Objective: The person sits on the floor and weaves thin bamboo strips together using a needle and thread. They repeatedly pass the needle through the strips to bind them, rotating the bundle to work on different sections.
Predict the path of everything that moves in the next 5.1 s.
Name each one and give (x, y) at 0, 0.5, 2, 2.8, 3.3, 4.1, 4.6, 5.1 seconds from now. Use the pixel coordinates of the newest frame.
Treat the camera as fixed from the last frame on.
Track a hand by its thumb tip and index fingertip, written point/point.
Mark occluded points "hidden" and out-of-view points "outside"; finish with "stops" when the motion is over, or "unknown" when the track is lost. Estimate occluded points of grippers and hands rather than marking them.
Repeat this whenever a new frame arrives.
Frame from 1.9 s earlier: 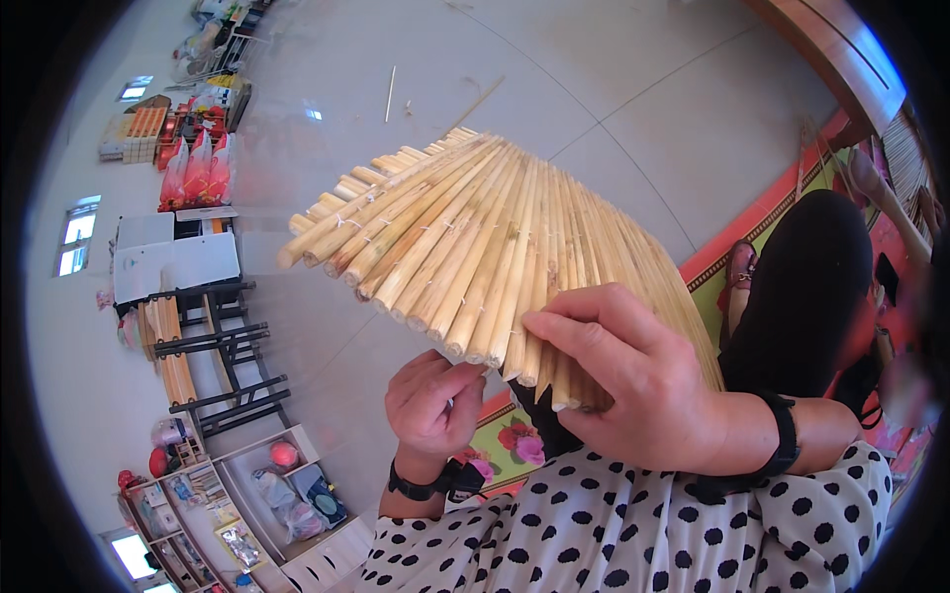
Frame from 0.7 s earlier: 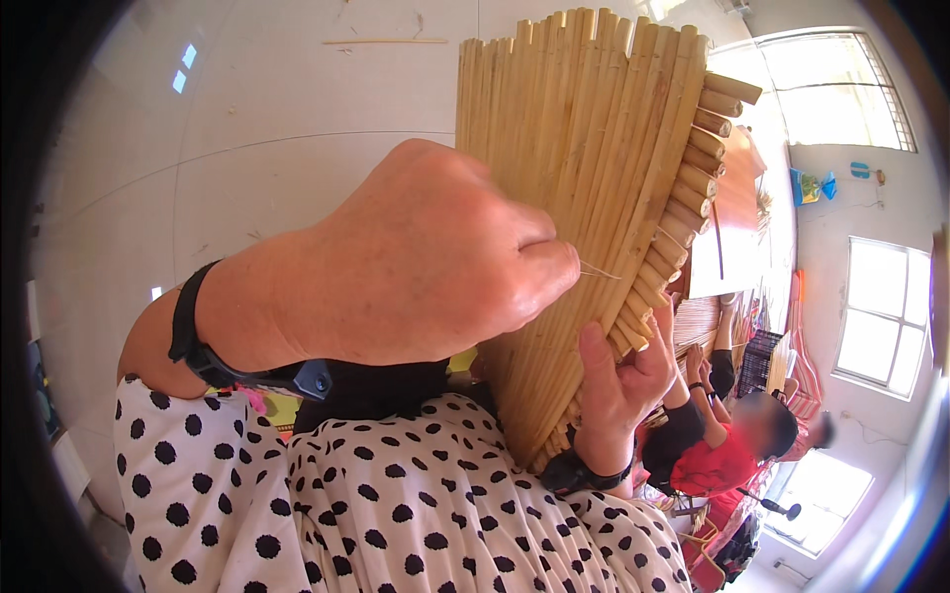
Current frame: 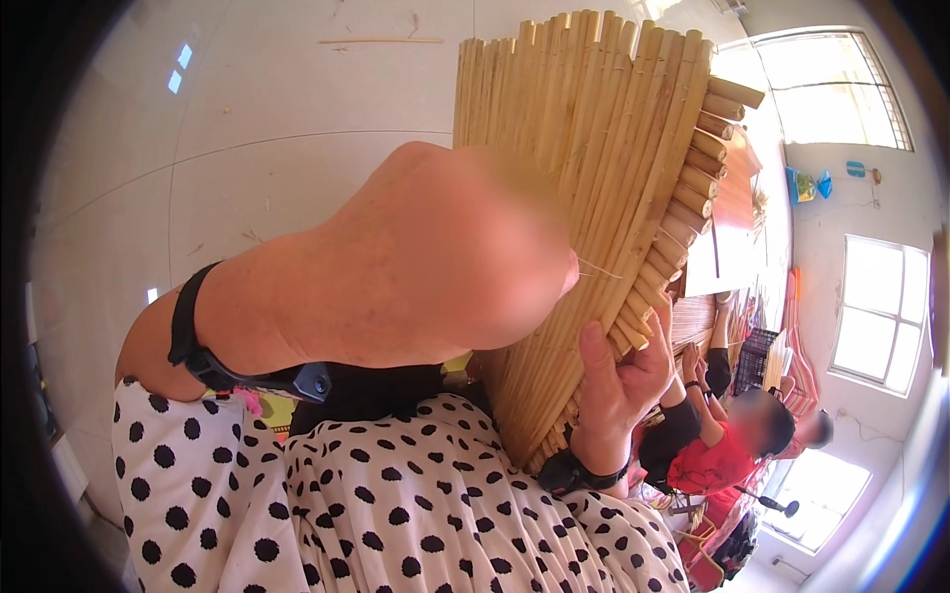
woven bamboo stick panel: (601, 215) (604, 217) (504, 188) (519, 190) (525, 193) (538, 201) stops
left hand: (521, 273)/(534, 263) (528, 272)/(543, 261) (386, 257)/(414, 253) (400, 256)/(434, 252) (395, 251)/(415, 245) (407, 244)/(425, 247) (426, 249)/(430, 248) (441, 229)/(441, 230)
right hand: (576, 322)/(611, 299) (578, 322)/(612, 302) (464, 367)/(520, 261) (468, 358)/(520, 258) (462, 357)/(524, 249) (476, 346)/(529, 257) (465, 337)/(531, 244) (469, 331)/(528, 246)

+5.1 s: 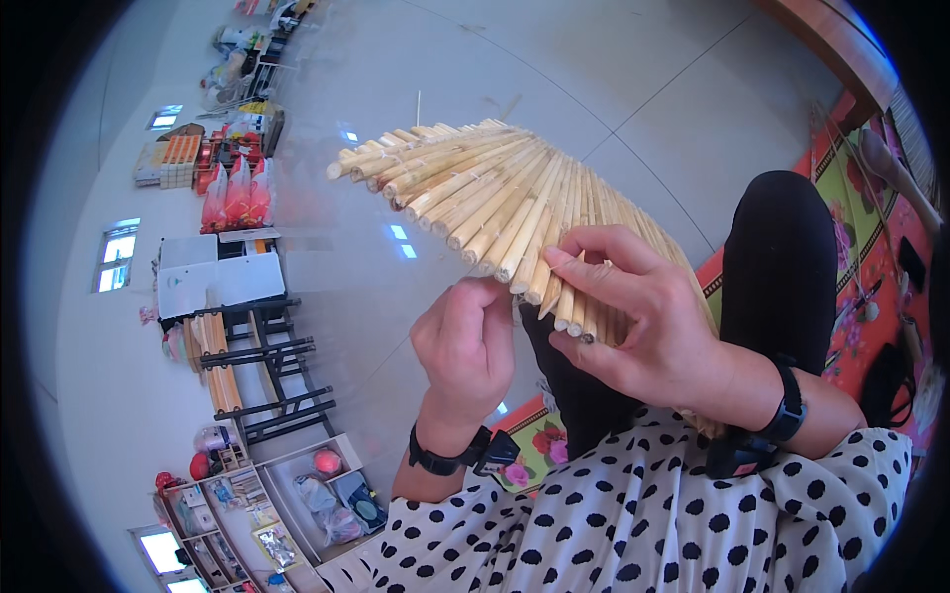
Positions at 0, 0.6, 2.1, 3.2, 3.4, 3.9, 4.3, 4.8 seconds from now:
woven bamboo stick panel: (534, 215) (549, 206) (547, 233) (656, 77) (664, 72) (650, 153) (701, 178) (707, 188)
needle with white thread: hidden hidden (494, 267) hidden hidden hidden hidden (734, 323)
left hand: (497, 287)/(495, 288) (515, 272)/(499, 267) (446, 199)/(439, 187) (618, 204)/(600, 194) (656, 244)/(636, 202) (732, 373)/(721, 289) (725, 408)/(744, 344) (700, 352)/(705, 338)
right hand: (571, 341)/(551, 255) (575, 328)/(558, 247) (622, 400)/(597, 360) (619, 154)/(640, 68) (636, 191)/(665, 81) (713, 275)/(720, 202) (750, 319)/(766, 299) (769, 335)/(784, 328)

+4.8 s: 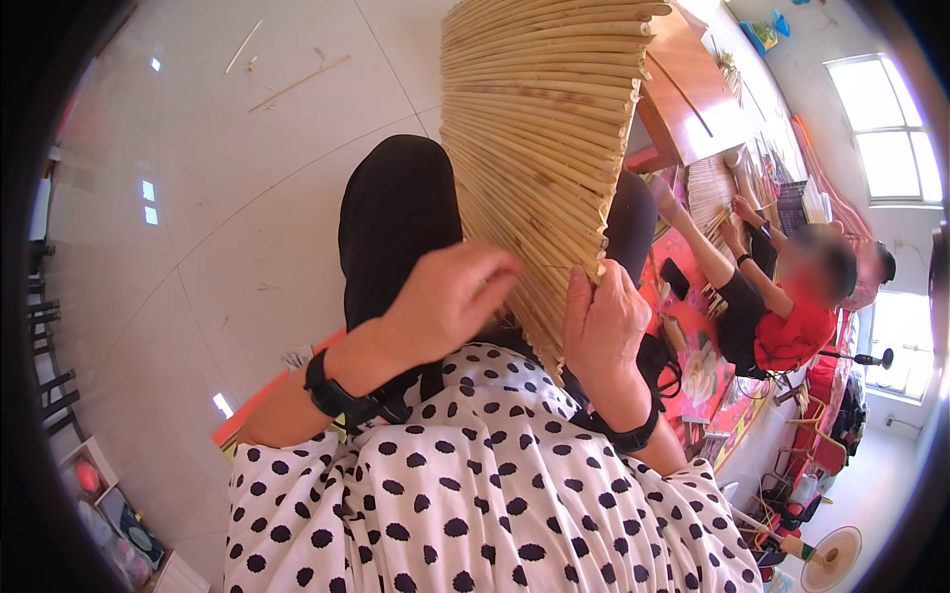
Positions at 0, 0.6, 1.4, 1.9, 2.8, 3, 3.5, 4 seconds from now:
woven bamboo stick panel: (537, 148) (457, 116) (458, 105) (485, 150) (543, 142) (521, 138) (536, 138) (534, 140)
needle with white thread: (531, 270) (504, 290) (466, 318) (494, 324) hidden hidden hidden hidden
left hand: (510, 282)/(513, 270) (478, 287)/(469, 299) (453, 286)/(422, 315) (524, 291)/(503, 323) (261, 231)/(261, 215) (275, 344)/(271, 342) (323, 362)/(316, 366) (303, 353)/(305, 354)
right hand: (574, 273)/(586, 270) (498, 305)/(521, 295) (517, 310)/(533, 288) (532, 303)/(549, 267) (608, 273)/(607, 266) (611, 258)/(610, 244) (628, 255)/(624, 263) (617, 249)/(615, 248)

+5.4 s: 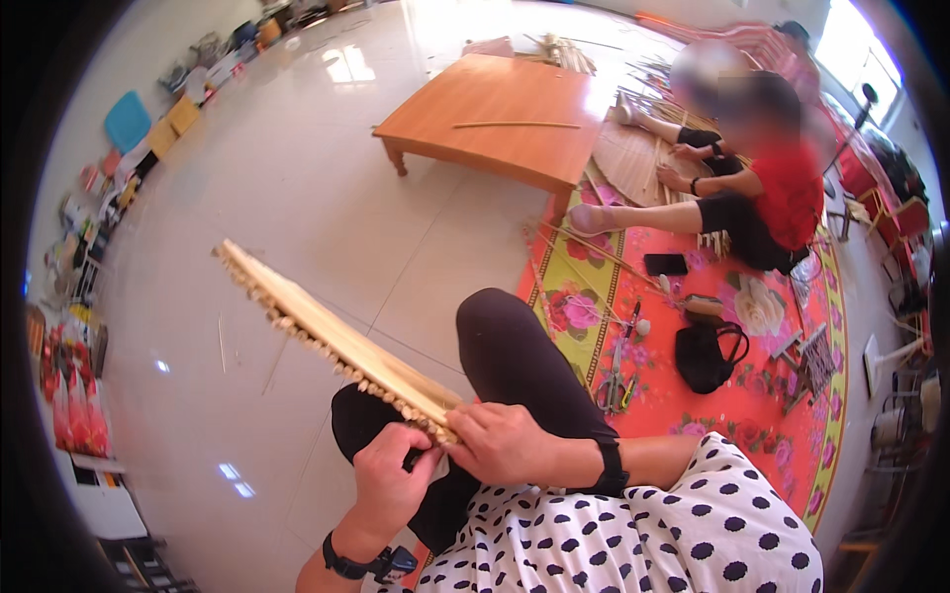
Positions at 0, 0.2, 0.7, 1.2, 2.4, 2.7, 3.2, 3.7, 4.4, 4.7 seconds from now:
woven bamboo stick panel: (341, 344) (335, 339) (338, 353) (332, 356) (390, 353) (384, 361) (395, 355) (395, 358) (378, 357) (368, 349)
needle with white thread: hidden hidden hidden hidden (461, 451) (462, 452) (463, 449) (414, 451) (391, 491) (411, 462)
grey-white work glove: (439, 464) (434, 461) (428, 477) hidden (396, 522) (381, 529) (381, 529) hidden hidden hidden
left hand: (436, 447)/(426, 440) (428, 453)/(415, 462) (418, 469)/(405, 471) (412, 475)/(397, 481) (372, 568)/(361, 559) (437, 491)/(413, 462) (460, 465)/(455, 460) (358, 473)/(368, 481) (382, 495)/(372, 490) (395, 464)/(394, 455)
right hand: (445, 445)/(453, 424) (439, 449)/(446, 426) (429, 461)/(435, 437) (433, 464)/(437, 443) (471, 441)/(449, 439) (469, 445)/(449, 442) (475, 436)/(454, 432) (471, 430)/(469, 404) (437, 468)/(460, 424) (439, 465)/(464, 423)

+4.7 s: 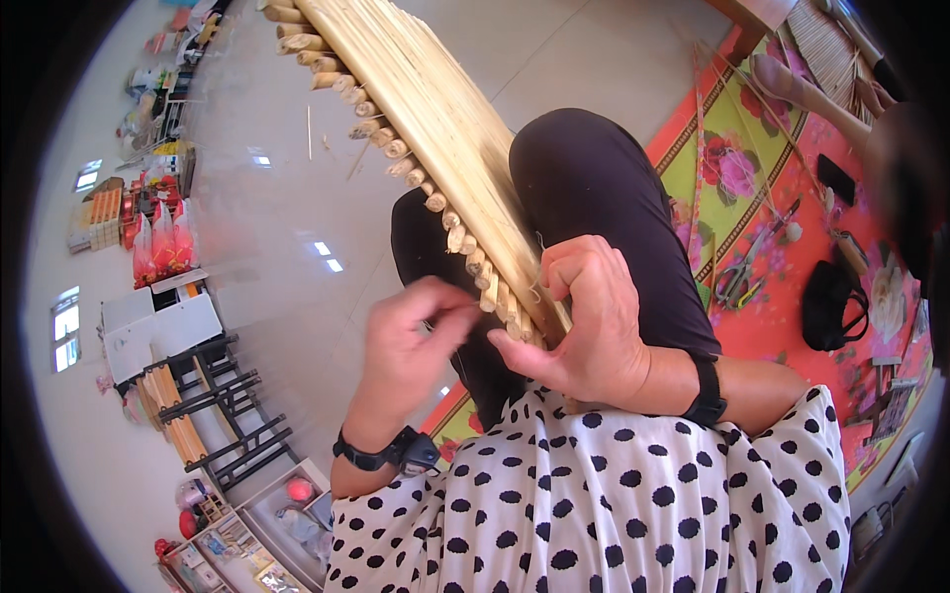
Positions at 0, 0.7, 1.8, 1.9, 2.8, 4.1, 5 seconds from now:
woven bamboo stick panel: (438, 148) (447, 135) (378, 151) (383, 148) (436, 200) (466, 174) (526, 99)
needle with white thread: (472, 311) (466, 299) (341, 294) (336, 301) (358, 264) (444, 330) (531, 271)
left hand: (451, 312)/(452, 299) (456, 306)/(463, 290) (306, 264)/(332, 311) (303, 272)/(329, 320) (286, 290)/(324, 328) (426, 340)/(421, 338) (518, 306)/(511, 282)
right hand: (506, 331)/(557, 290) (503, 335)/(556, 280) (491, 368)/(502, 300) (505, 366)/(515, 304) (523, 387)/(498, 317) (533, 294)/(525, 227) (629, 279)/(630, 227)

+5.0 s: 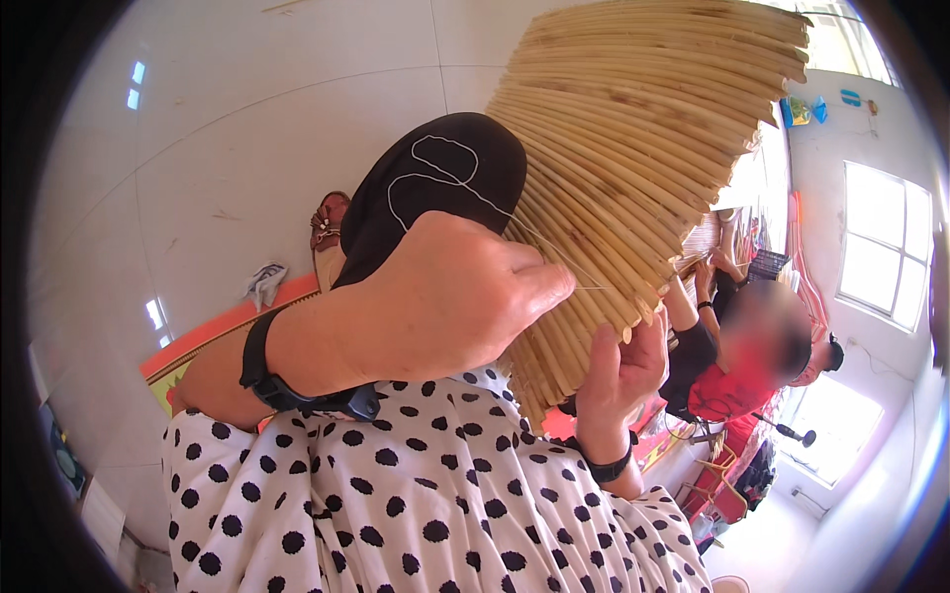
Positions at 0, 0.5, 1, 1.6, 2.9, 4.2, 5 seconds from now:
woven bamboo stick panel: (631, 163) (619, 162) (620, 163) (615, 164) (533, 94) (537, 79) (536, 74)
needle with white thread: (589, 289) (586, 294) (583, 295) (580, 298) (391, 272) (393, 259) (402, 245)
left hand: (530, 303)/(554, 283) (524, 307)/(552, 285) (525, 306)/(550, 284) (517, 306)/(541, 291) (377, 269)/(391, 259) (374, 259)/(401, 252) (391, 254)/(403, 250)
right hand: (595, 323)/(617, 291) (579, 329)/(605, 294) (576, 330)/(604, 294) (571, 331)/(601, 292) (459, 363)/(520, 282) (467, 344)/(516, 263) (473, 334)/(517, 263)

